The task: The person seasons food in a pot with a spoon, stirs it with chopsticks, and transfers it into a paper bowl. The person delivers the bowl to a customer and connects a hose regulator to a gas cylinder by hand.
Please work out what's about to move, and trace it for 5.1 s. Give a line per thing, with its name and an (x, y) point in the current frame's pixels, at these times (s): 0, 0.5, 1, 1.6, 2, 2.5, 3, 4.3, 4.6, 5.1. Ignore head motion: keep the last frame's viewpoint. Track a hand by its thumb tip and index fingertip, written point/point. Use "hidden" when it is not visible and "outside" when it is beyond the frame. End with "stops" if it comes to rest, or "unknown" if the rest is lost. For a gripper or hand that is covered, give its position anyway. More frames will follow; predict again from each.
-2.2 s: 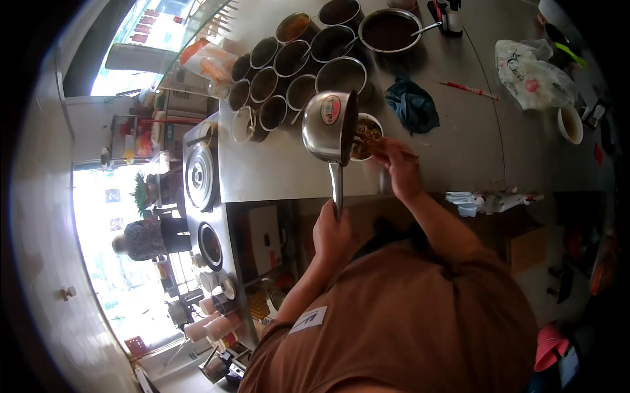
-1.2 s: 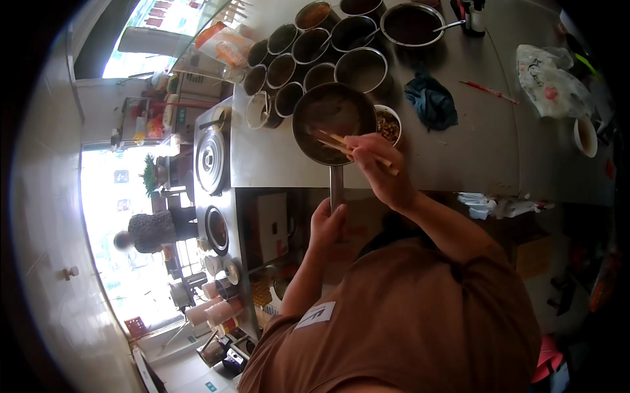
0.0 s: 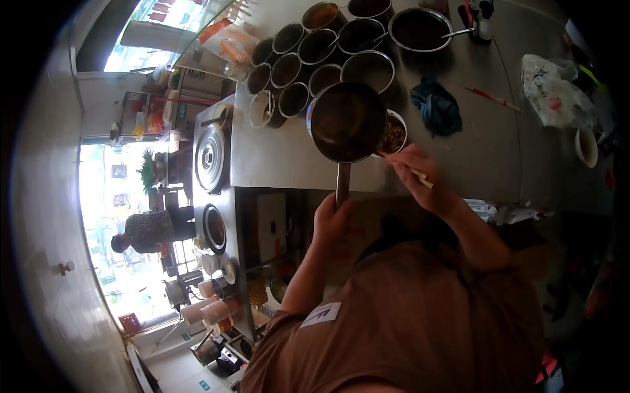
steel saucepan with long handle: (346, 123) (352, 122) (357, 125) (355, 126) (352, 129) (348, 130) (330, 137) (320, 132) (320, 132) hidden
pair of wooden chopsticks: (406, 168) (411, 162) (409, 162) (416, 152) (419, 154) (413, 154) (423, 156) (333, 145) (333, 145) hidden
paper bowl of noodles: (392, 134) (392, 134) (392, 134) (392, 134) (392, 134) (392, 134) (392, 134) (405, 175) (331, 271) (266, 356)
left hand: (351, 198)/(350, 202) (353, 202)/(349, 203) (353, 205)/(349, 201) (352, 208)/(343, 202) (355, 211)/(346, 207) (352, 212)/(342, 205) (346, 217)/(342, 215) (318, 245)/(324, 244) (332, 319)/(335, 318) (298, 368)/(302, 367)
right hand: (396, 172)/(389, 165) (407, 158)/(400, 153) (419, 157)/(405, 154) (418, 152)/(407, 147) (426, 157)/(417, 152) (419, 155)/(410, 147) (434, 158)/(425, 153) (423, 186)/(423, 173) (332, 286)/(329, 277) (261, 354)/(262, 355)

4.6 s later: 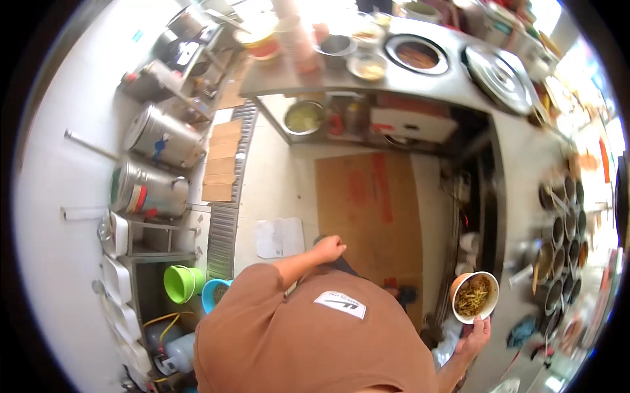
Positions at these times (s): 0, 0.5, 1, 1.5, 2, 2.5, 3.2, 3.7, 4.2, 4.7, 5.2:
paper bowl of noodles: (474, 297) (241, 141) (181, 84) (196, 43) (238, 8) outside outside (491, 13) (555, 68) (593, 118) (614, 184)
left hand: (345, 246)/(340, 246) (224, 186)/(226, 189) (174, 204)/(177, 206) (172, 114)/(173, 116) (192, 78)/(191, 80) (247, 17)/(247, 17) outside (450, 9)/(449, 11) (503, 32)/(501, 32) (550, 84)/(548, 82) (586, 142)/(584, 140)
right hand: (478, 317)/(481, 307) (261, 142)/(258, 143) (194, 82)/(193, 83) (203, 44)/(203, 45) (243, 12)/(243, 12) outside outside (488, 16)/(488, 16) (551, 70)/(551, 70) (589, 119)/(589, 118) (611, 185)/(611, 184)

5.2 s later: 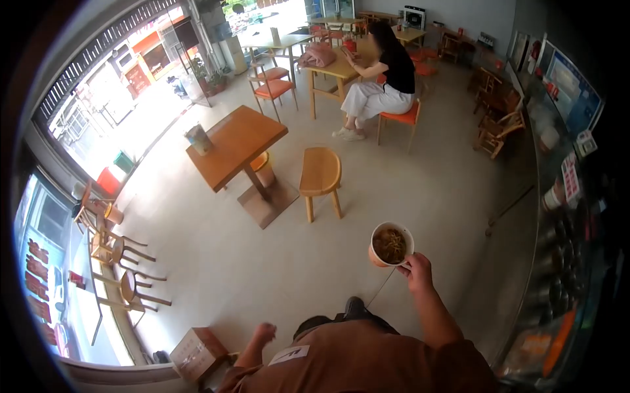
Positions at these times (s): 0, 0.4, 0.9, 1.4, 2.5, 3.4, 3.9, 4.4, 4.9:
paper bowl of noodles: (392, 245) (369, 127) (349, 75) (342, 65) hidden hidden hidden hidden hidden
left hand: (274, 326)/(276, 331) (286, 284)/(286, 290) (283, 167)/(285, 170) (335, 180)/(337, 186) (414, 307)/(415, 303) (390, 379)/(390, 374) outside unknown
right hand: (407, 255)/(408, 259) (380, 133)/(382, 135) (356, 77)/(358, 78) (346, 67)/(346, 69) (333, 171)/(337, 171) outside outside unknown

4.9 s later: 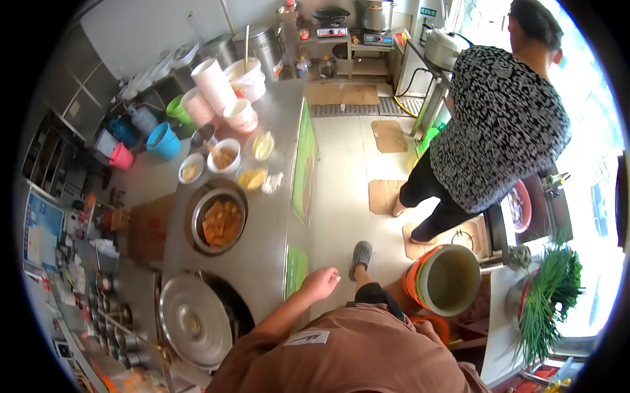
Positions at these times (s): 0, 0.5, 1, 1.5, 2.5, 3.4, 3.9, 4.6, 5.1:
grey gas cylinder: hidden (431, 103) (431, 103) (431, 103) hidden hidden hidden hidden (414, 71)
left hand: (339, 279)/(336, 274) (336, 144)/(333, 146) (347, 64)/(345, 66) (358, 53)/(356, 56) (389, 47)/(389, 49) (417, 46)/(415, 50) stops
right hand: (412, 323)/(412, 328) (386, 140)/(387, 146) (405, 120)/(405, 125) (405, 84)/(405, 88) (445, 78)/(445, 79) (445, 75)/(445, 75) (441, 72)/(442, 72) (428, 72)/(429, 73) (426, 74)/(427, 75)

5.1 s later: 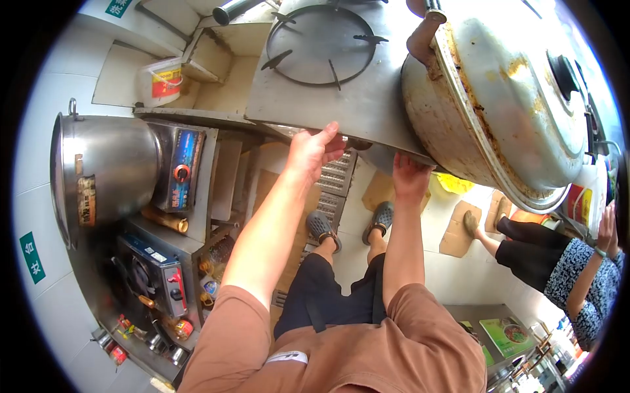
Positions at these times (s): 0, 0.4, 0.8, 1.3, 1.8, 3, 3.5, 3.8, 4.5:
grey gas cylinder: (380, 157) (385, 160) (398, 176) (393, 208) (396, 223) (366, 211) (382, 211) (388, 214) (395, 210)
brass gas regulator with hoses: hidden hidden (349, 167) (358, 200) (357, 207) stops
left hand: (337, 123)/(336, 128) (337, 123)/(337, 127) (337, 124)/(337, 126) (337, 124)/(336, 126) (336, 128)/(334, 139) (190, 173)/(200, 177) (183, 168)/(194, 172) (237, 185)/(238, 188) (376, 231)/(369, 223)
right hand: (435, 161)/(425, 147) (433, 160)/(427, 151) (413, 189)/(410, 186) (416, 243)/(409, 243) (427, 261)/(436, 253) (400, 232)/(413, 216) (397, 233)/(417, 216) (387, 239)/(393, 217) (383, 235)/(388, 225)

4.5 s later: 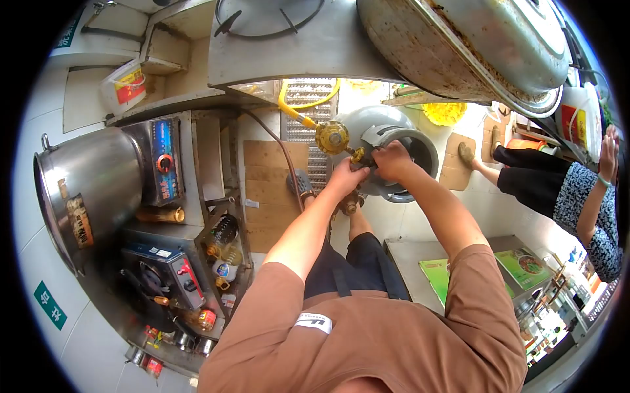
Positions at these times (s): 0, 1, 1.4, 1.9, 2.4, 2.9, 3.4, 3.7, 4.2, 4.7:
right hand: (378, 173)/(381, 162) (376, 171)/(380, 158) (380, 172)/(380, 158) (375, 168)/(374, 153) (377, 164)/(369, 150) (374, 166)/(370, 156) (377, 168)/(372, 157) (375, 168)/(370, 157) (373, 163)/(369, 152) (376, 169)/(372, 158)

